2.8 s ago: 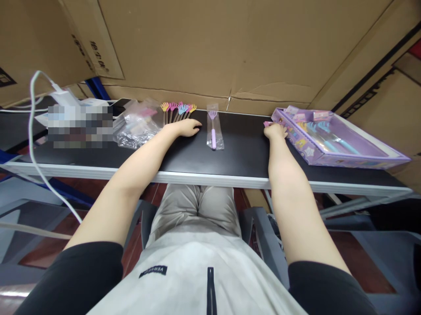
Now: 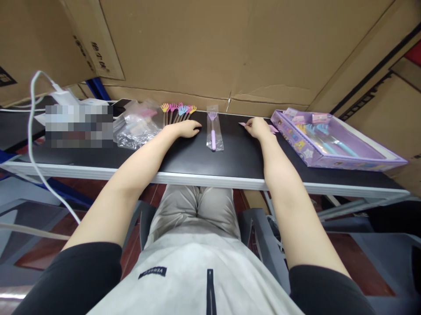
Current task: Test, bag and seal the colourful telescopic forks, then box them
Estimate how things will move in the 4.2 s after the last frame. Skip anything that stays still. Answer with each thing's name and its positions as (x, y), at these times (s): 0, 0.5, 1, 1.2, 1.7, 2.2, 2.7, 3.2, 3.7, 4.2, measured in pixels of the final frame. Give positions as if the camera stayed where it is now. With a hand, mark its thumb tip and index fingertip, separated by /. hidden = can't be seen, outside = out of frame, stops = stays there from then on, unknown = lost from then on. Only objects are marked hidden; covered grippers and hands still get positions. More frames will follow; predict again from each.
purple telescopic fork in clear bag: (214, 129) (214, 129) (214, 129) (214, 129) (212, 130) (210, 132) (207, 132) (203, 132) (201, 132) (199, 130)
left hand: (198, 130)/(202, 127) (198, 130)/(202, 127) (198, 130)/(201, 126) (200, 129)/(207, 123) (212, 135)/(216, 137) (208, 135)/(214, 132) (201, 133)/(211, 133) (203, 132)/(206, 133) (201, 133)/(200, 128) (194, 132)/(195, 131)

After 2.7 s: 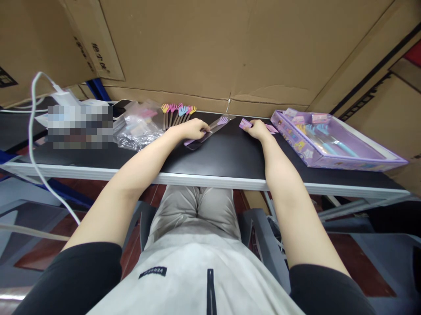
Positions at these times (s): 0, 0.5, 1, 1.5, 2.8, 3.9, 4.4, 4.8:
purple telescopic fork in clear bag: (207, 132) (203, 132) (201, 133) (199, 130) (197, 123) (193, 130) (188, 131) (189, 131)
small pink label card: (245, 125) (245, 125) (246, 125) (245, 124) (235, 118) (232, 127) (234, 125) (235, 125)
left hand: (201, 134)/(211, 133) (203, 133)/(206, 133) (201, 134)/(200, 129) (194, 132)/(195, 131) (190, 128)/(192, 127) (187, 130)/(192, 126) (228, 137)/(223, 126) (230, 136)/(227, 127)
right hand: (244, 130)/(245, 129) (244, 129)/(245, 129) (244, 129)/(244, 129) (245, 129)/(245, 129) (233, 121)/(236, 121) (232, 129)/(234, 126) (233, 128)/(234, 124) (234, 127)/(235, 124)

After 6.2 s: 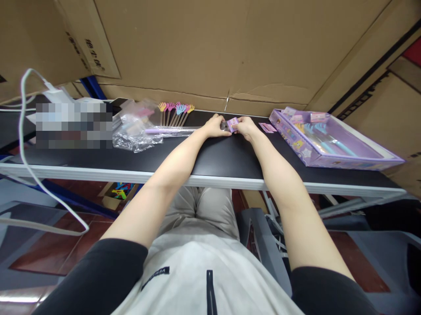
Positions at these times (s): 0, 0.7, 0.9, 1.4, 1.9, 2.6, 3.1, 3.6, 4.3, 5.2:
purple telescopic fork in clear bag: (186, 130) (185, 132) (185, 132) (186, 131) (186, 131) (186, 131) (186, 131) (186, 131) (186, 134) (202, 135)
small pink label card: (233, 124) (230, 123) (229, 124) (229, 123) (229, 124) (229, 127) (227, 127) (227, 128) (225, 128) (232, 127)
left hand: (227, 136)/(225, 125) (221, 122)/(223, 126) (221, 122)/(223, 125) (222, 121)/(223, 124) (223, 121)/(224, 123) (225, 123)/(225, 124) (224, 122)/(225, 124) (225, 123)/(226, 124) (223, 122)/(226, 124) (216, 128)/(218, 126)
right hand: (232, 128)/(232, 123) (225, 129)/(231, 122) (226, 129)/(231, 122) (228, 124)/(234, 122) (227, 126)/(233, 123) (225, 126)/(233, 124) (224, 122)/(231, 123) (225, 124)/(233, 124) (228, 120)/(234, 120) (237, 127)/(235, 122)

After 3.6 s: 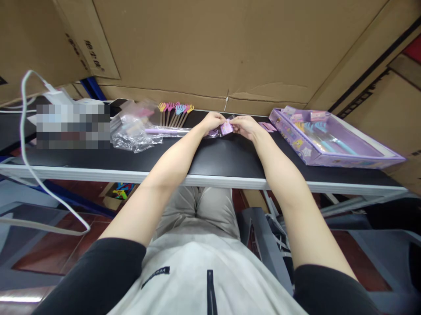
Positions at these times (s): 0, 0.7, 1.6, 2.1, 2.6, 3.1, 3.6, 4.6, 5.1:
purple telescopic fork in clear bag: (186, 131) (186, 134) (202, 135) (209, 134) (207, 133) (204, 135) (207, 132) stops
small pink label card: (226, 128) (225, 127) (231, 127) (230, 121) (221, 118) (217, 117) (205, 115) (205, 115) (209, 113)
left hand: (224, 123)/(226, 124) (222, 121)/(226, 123) (216, 128)/(218, 126) (215, 134)/(215, 127) (210, 131)/(211, 124) (207, 134)/(207, 128) (204, 126)/(207, 124) (203, 125)/(207, 125) (206, 128)/(211, 125)
right hand: (224, 123)/(233, 123) (228, 120)/(233, 120) (237, 126)/(235, 122) (233, 122)/(234, 115) (216, 135)/(213, 130) (213, 133)/(207, 132) (207, 136)/(202, 128) (201, 146)/(200, 127) (204, 143)/(203, 124)

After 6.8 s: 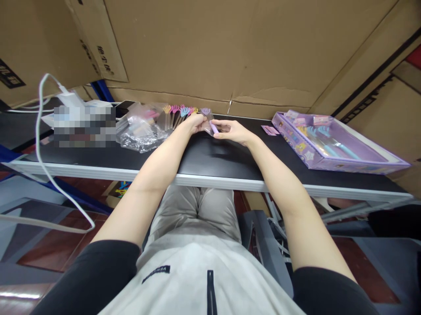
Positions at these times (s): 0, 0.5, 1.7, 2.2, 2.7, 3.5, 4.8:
purple telescopic fork in clear bag: (210, 122) (211, 120) (216, 116) (220, 117) (225, 120) (293, 97) (318, 130)
small pink label card: (205, 111) (204, 108) (203, 99) (206, 101) (211, 105) (276, 84) (302, 114)
left hand: (207, 121)/(211, 116) (210, 118)/(213, 115) (222, 125)/(222, 118) (223, 126)/(224, 120) (206, 130)/(211, 127) (209, 134)/(212, 132) (209, 134)/(213, 132)
right hand: (212, 140)/(205, 125) (212, 131)/(208, 124) (218, 129)/(218, 124) (223, 128)/(220, 124) (229, 129)/(225, 124) (297, 114)/(297, 102) (317, 143)/(314, 136)

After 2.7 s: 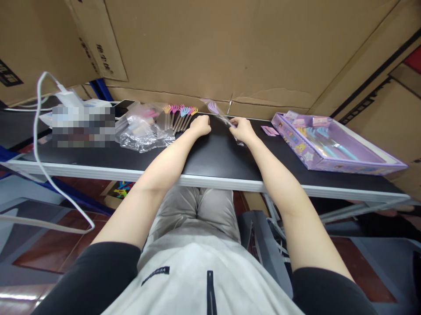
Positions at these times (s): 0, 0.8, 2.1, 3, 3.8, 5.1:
purple telescopic fork in clear bag: (225, 120) (294, 98) (317, 131) (314, 132) stops
small pink label card: (211, 105) (277, 84) (302, 115) stops
right hand: (229, 129)/(225, 125) (297, 115)/(297, 103) (316, 144)/(313, 136) (309, 141)/(312, 138) (232, 122)/(231, 119) (229, 131)/(225, 126)

